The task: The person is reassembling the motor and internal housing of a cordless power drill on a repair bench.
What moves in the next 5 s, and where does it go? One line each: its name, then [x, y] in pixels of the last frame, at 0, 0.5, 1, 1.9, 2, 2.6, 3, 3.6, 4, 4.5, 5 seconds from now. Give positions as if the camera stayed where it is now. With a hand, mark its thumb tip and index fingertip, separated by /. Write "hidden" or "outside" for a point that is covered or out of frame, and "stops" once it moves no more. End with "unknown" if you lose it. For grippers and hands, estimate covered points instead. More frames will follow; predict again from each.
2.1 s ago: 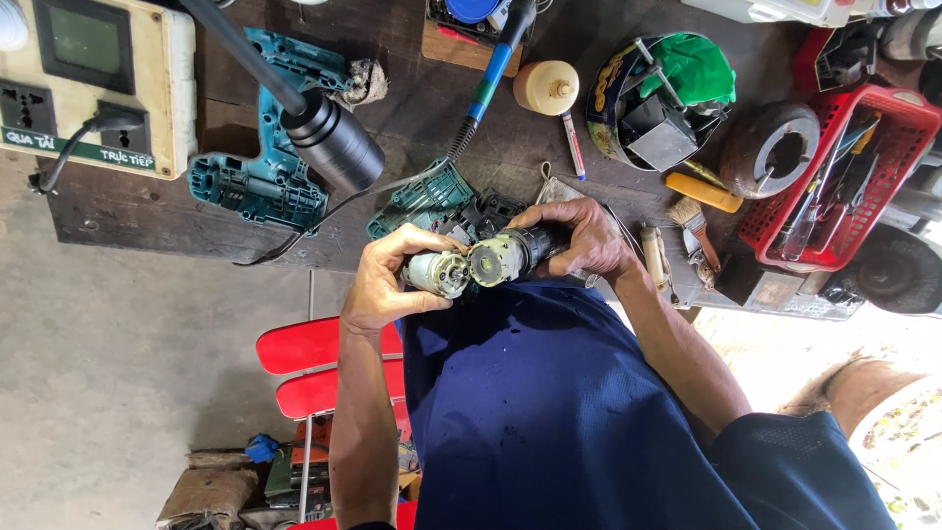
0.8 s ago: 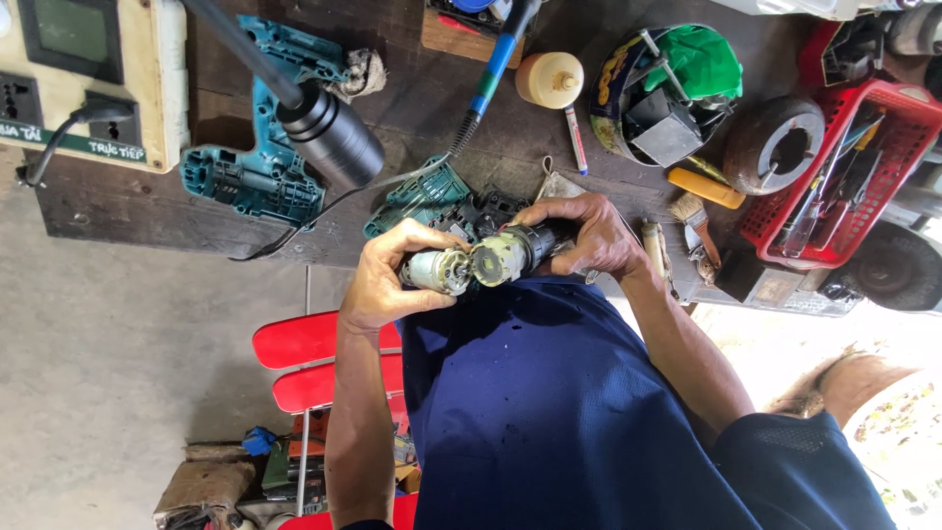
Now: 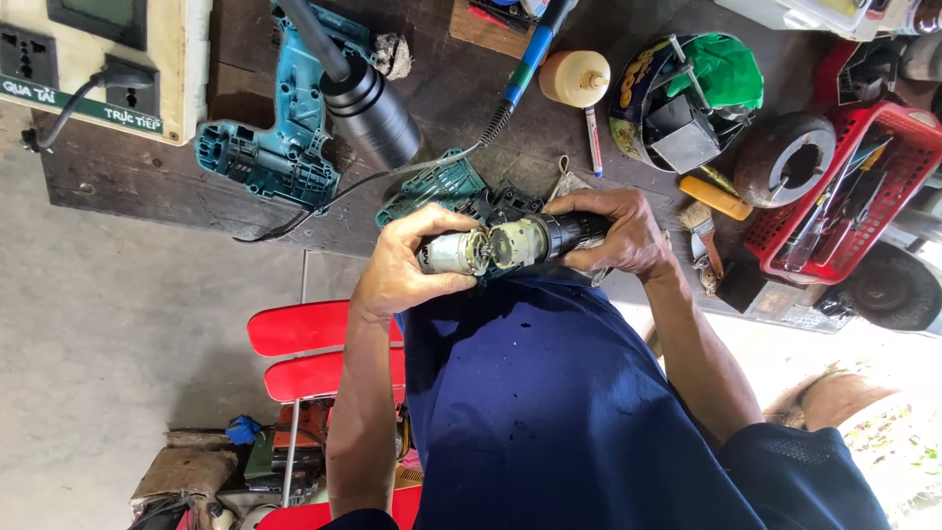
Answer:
silver cylindrical drill motor with wiring: [453, 253] [461, 249] [460, 247] [467, 247] [467, 250] [465, 251] [465, 251] [497, 245] [493, 250] [512, 246] [513, 248]
drill gearbox with black chuck: [546, 237] [552, 238] [552, 235] [554, 233] [551, 234] [548, 238] [548, 238] [562, 232] [560, 235] [572, 234] [574, 235]
left hand: [480, 284]/[477, 226] [479, 276]/[482, 223] [480, 272]/[482, 222] [479, 271]/[481, 222] [480, 273]/[482, 224] [478, 272]/[481, 224] [481, 275]/[483, 227] [496, 269]/[505, 219] [495, 277]/[505, 223] [510, 271]/[512, 231] [509, 273]/[506, 239]

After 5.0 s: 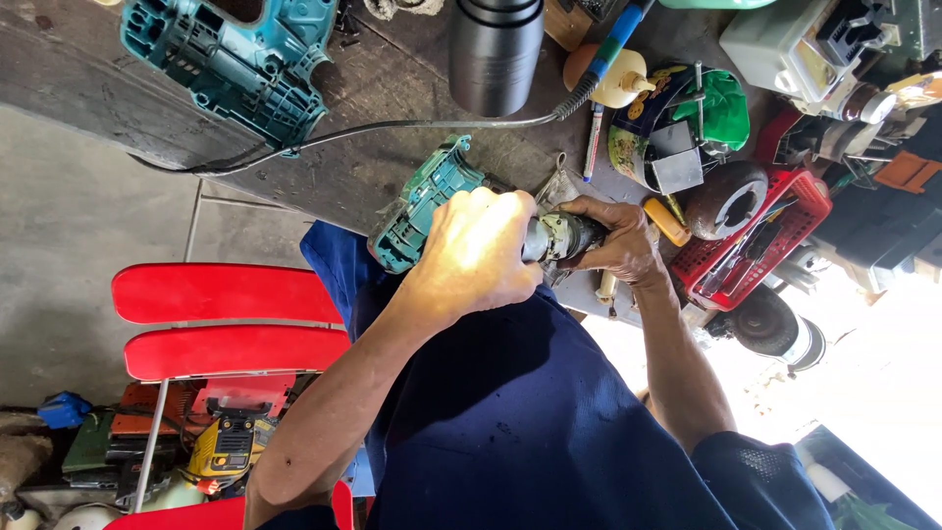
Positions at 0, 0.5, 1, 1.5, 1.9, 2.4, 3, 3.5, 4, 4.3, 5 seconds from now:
silver cylindrical drill motor with wiring: [531, 238] [528, 247] [529, 255] [514, 250] [493, 223] [478, 191] [481, 181] [507, 199] [509, 212] [504, 214] [488, 207]
drill gearbox with black chuck: [573, 236] [585, 240] [590, 242] [597, 246] [606, 232] [590, 180] [573, 187] [568, 203] [575, 214] stops
left hand: [527, 265]/[521, 228] [529, 275]/[538, 216] [524, 283]/[544, 227] [518, 276]/[543, 221] [520, 263]/[530, 206] [496, 181]/[508, 164] [496, 184]/[502, 167] [534, 187]/[526, 176] [534, 202]/[539, 191] [526, 199]/[536, 191] [507, 187]/[519, 186]
right hand: [555, 275]/[564, 210] [571, 277]/[582, 216] [576, 267]/[592, 217] [594, 271]/[607, 221] [615, 264]/[615, 201] [614, 181]/[592, 154] [603, 215]/[573, 172] [583, 235]/[558, 175] [595, 242]/[566, 189] [599, 242]/[566, 192] [599, 239]/[574, 185]

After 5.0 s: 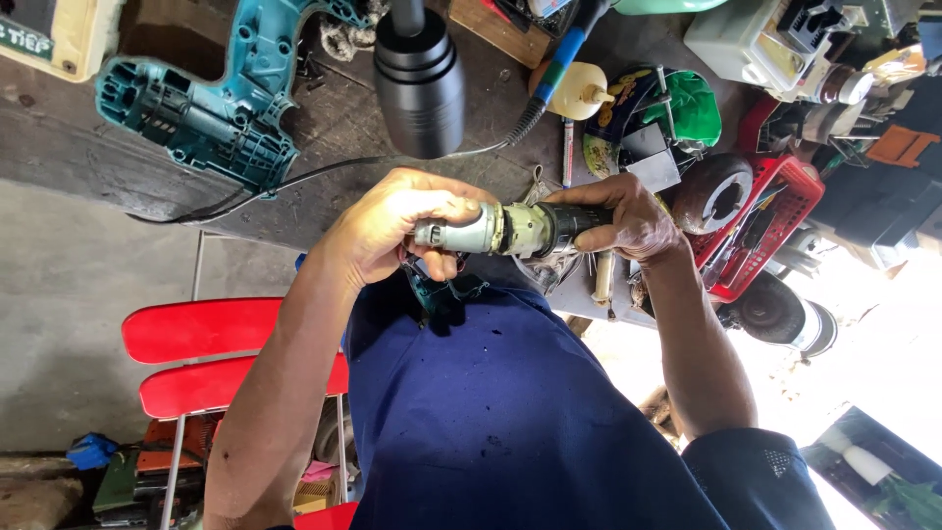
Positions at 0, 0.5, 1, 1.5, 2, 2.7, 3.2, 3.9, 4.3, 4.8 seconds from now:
silver cylindrical drill motor with wiring: [459, 230] [455, 228] [462, 233] [467, 239] [466, 249] [465, 247] [464, 238] [465, 241] [469, 227] [473, 226]
drill gearbox with black chuck: [552, 228] [552, 230] [554, 226] [556, 231] [554, 245] [552, 245] [549, 236] [553, 239] [561, 223] [570, 221]
left hand: [473, 210]/[489, 206] [467, 208]/[486, 205] [479, 217]/[494, 207] [486, 227]/[508, 204] [482, 250]/[514, 220] [480, 249]/[513, 219] [479, 238]/[510, 212] [482, 243]/[511, 214] [482, 221]/[503, 201] [492, 221]/[507, 200]
right hand: [576, 248]/[548, 197] [576, 251]/[554, 204] [566, 270]/[551, 198] [557, 271]/[549, 200] [555, 276]/[544, 209] [556, 272]/[544, 209] [551, 270]/[544, 205] [555, 271]/[544, 206] [562, 261]/[556, 194] [569, 259]/[560, 190]

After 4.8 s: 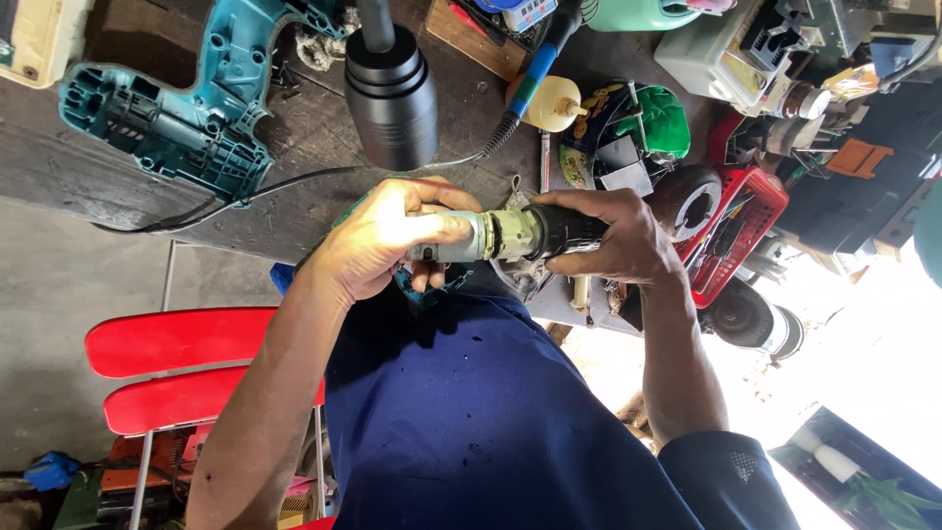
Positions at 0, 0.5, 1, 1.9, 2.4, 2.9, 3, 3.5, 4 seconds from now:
silver cylindrical drill motor with wiring: [450, 237] [455, 239] [455, 234] [449, 230] [442, 227] [439, 216] [440, 216] [439, 217] [446, 224]
drill gearbox with black chuck: [546, 231] [548, 230] [547, 229] [543, 225] stops
left hand: [469, 231]/[483, 211] [471, 229]/[487, 211] [471, 222]/[490, 206] [461, 212]/[482, 200] [453, 210]/[470, 199] [445, 229]/[460, 196] [443, 229]/[457, 195] [451, 209]/[458, 197] [459, 217]/[472, 199]
right hand: [545, 268]/[536, 201] [542, 268]/[551, 199] [537, 264]/[551, 202] [535, 263]/[545, 198] [533, 262]/[539, 197] [535, 250]/[539, 187] stops

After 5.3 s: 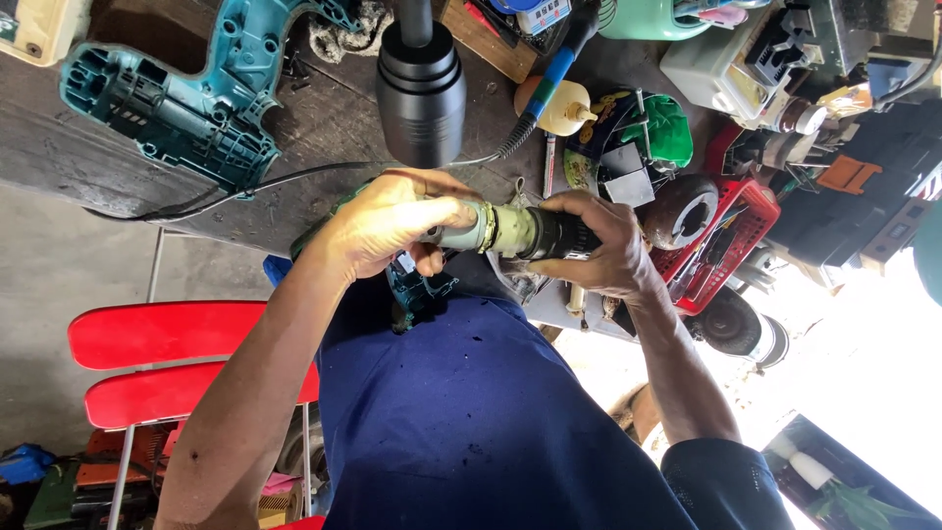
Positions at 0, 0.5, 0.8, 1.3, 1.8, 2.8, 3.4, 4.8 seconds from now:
drill gearbox with black chuck: [545, 234] [541, 239] [541, 239] [541, 241] [540, 238] [552, 221] [551, 224] [551, 213]
right hand: [530, 265]/[543, 208] [527, 265]/[535, 212] [536, 264]/[545, 212] [532, 266]/[544, 217] [526, 258]/[548, 214] [576, 254]/[596, 224] [573, 256]/[601, 229] [559, 235]/[592, 185]

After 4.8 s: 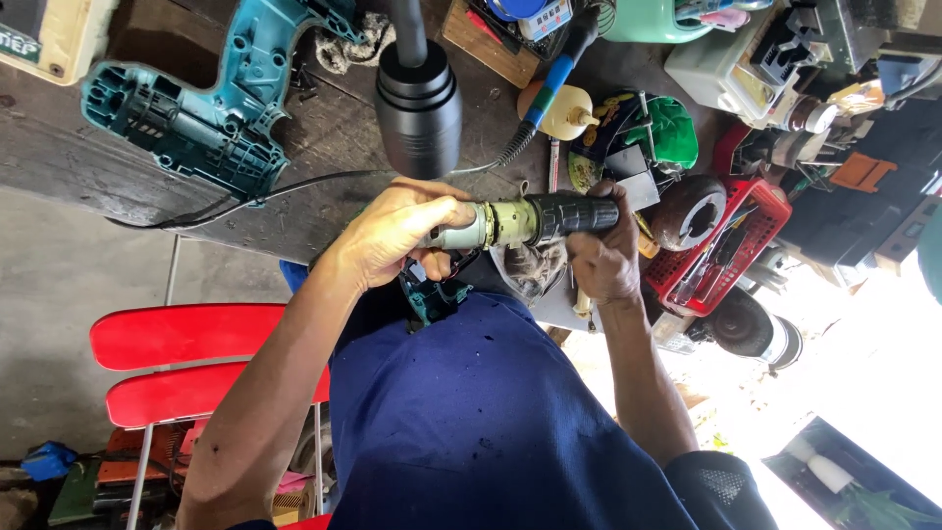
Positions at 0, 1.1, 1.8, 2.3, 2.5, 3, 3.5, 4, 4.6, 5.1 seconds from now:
drill gearbox with black chuck: [553, 216] [556, 220] [556, 224] [552, 225] [554, 221] [553, 228] [554, 228] [558, 233] [564, 236] [563, 242]
left hand: [468, 217]/[483, 210] [467, 224]/[483, 205] [470, 224]/[483, 207] [464, 227]/[481, 211] [464, 226]/[481, 210] [466, 229]/[482, 212] [472, 235]/[484, 214] [474, 235]/[486, 215] [477, 237]/[491, 213] [478, 245]/[493, 223]
right hand: [561, 238]/[593, 188] [599, 227]/[605, 190] [563, 249]/[592, 198] [561, 247]/[592, 195] [556, 248]/[601, 194] [552, 250]/[602, 206] [562, 246]/[601, 207] [563, 248]/[609, 212] [565, 253]/[611, 215] [567, 265]/[612, 225]

